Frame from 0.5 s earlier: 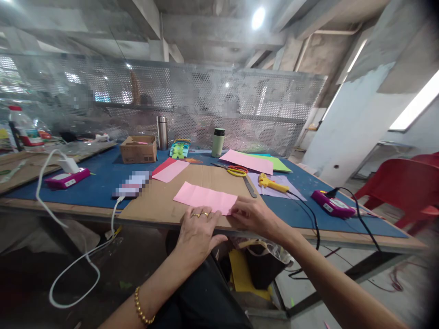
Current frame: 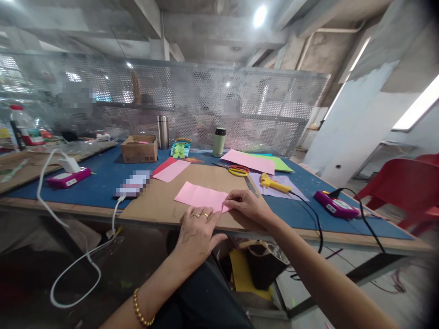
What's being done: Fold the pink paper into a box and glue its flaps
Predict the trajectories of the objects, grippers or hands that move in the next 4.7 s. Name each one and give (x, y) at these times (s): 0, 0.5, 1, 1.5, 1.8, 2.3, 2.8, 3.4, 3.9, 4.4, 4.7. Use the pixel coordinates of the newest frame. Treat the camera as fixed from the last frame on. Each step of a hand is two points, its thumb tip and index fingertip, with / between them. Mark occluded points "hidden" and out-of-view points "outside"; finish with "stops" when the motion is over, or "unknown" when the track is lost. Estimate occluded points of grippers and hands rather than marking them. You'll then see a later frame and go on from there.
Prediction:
right hand: (226, 202)/(225, 205) (225, 203)/(226, 205) (228, 202)/(227, 204) (228, 203)/(227, 204) (228, 203)/(227, 204) (230, 202)/(228, 204) (231, 217)/(229, 216) (248, 207)/(249, 213) (229, 210)/(237, 213) (244, 205)/(249, 209) (232, 207)/(241, 209)

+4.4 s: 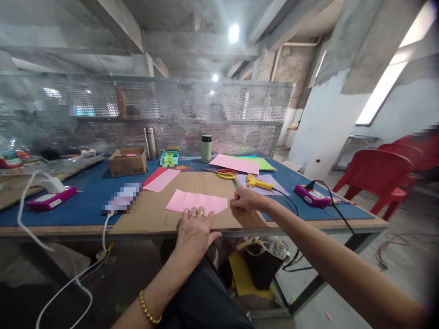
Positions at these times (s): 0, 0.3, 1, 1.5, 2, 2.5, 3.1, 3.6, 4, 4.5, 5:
left hand: (218, 232)/(213, 213) (219, 229)/(214, 214) (217, 215)/(213, 218) (218, 215)/(212, 219) (211, 220)/(208, 221) (207, 222)/(204, 225) (212, 215)/(212, 216) (208, 220)/(213, 216) stops
right hand: (232, 205)/(237, 209) (221, 209)/(229, 210) (222, 209)/(230, 211) (222, 209)/(229, 211) (222, 209)/(229, 211) (221, 208)/(228, 211) (221, 208)/(228, 211) (221, 207)/(227, 210) (215, 214)/(220, 212) (224, 209)/(230, 212) (223, 206)/(227, 207)

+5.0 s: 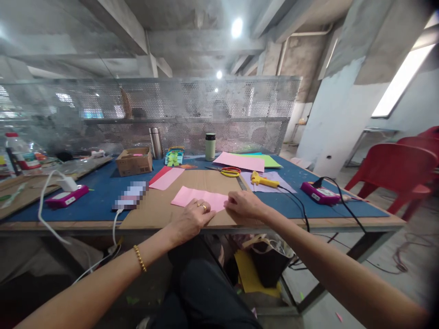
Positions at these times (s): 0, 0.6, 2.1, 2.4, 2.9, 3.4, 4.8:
creased pink paper: (201, 197) (201, 197) (201, 198) (201, 198) (201, 198) (201, 210) (205, 201)
left hand: (209, 216)/(215, 215) (216, 210)/(209, 215) (209, 223)/(209, 222) (210, 220)/(208, 221) (229, 234)/(224, 208) (240, 234)/(231, 208) (201, 213)/(202, 217)
right hand: (227, 204)/(231, 205) (229, 204)/(234, 207) (229, 206)/(235, 207) (232, 204)/(235, 207) (231, 202)/(236, 206) (223, 208)/(220, 209) (213, 228)/(208, 219)

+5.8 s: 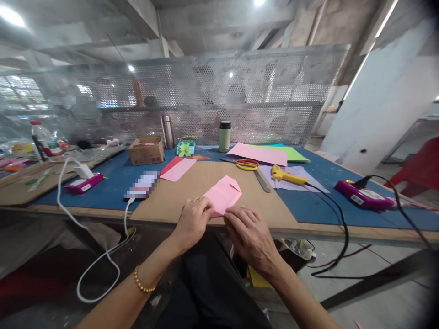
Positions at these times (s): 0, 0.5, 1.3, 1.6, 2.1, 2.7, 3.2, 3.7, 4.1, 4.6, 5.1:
left hand: (212, 209)/(212, 215) (217, 211)/(214, 217) (213, 207)/(212, 212) (212, 207)/(212, 209) (210, 206)/(210, 199) (209, 205)/(209, 201) (209, 205)/(210, 204) (224, 228)/(215, 212) (222, 228)/(216, 209) (216, 232)/(213, 213) (214, 222)/(215, 207)

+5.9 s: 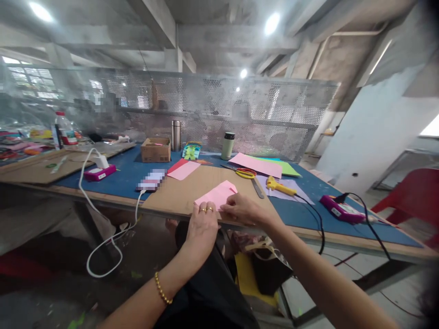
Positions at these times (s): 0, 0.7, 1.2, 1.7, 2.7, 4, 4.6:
left hand: (217, 220)/(214, 207) (219, 220)/(214, 207) (222, 208)/(212, 208) (228, 213)/(222, 212) (229, 227)/(225, 208) (218, 232)/(217, 210) (216, 219)/(211, 201)
right hand: (223, 208)/(231, 215) (225, 213)/(230, 213) (226, 213)/(229, 214) (226, 212)/(230, 215) (226, 213)/(230, 215) (245, 191)/(244, 198) (226, 215)/(226, 212)

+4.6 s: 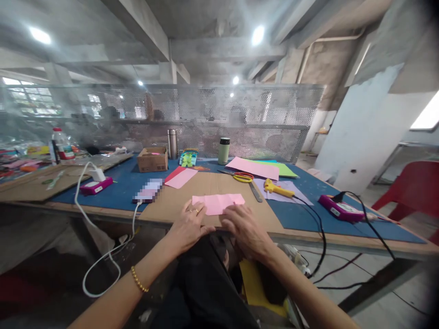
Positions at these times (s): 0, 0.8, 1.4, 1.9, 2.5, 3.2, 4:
left hand: (214, 226)/(208, 208) (218, 233)/(216, 208) (219, 233)/(219, 208) (219, 232)/(217, 207) (224, 235)/(224, 211) (227, 233)/(230, 209) (222, 235)/(226, 205)
right hand: (223, 221)/(224, 218) (222, 235)/(224, 210) (226, 229)/(223, 211) (225, 229)/(226, 212) (229, 230)/(230, 215) (231, 232)/(232, 213) (235, 229)/(234, 215)

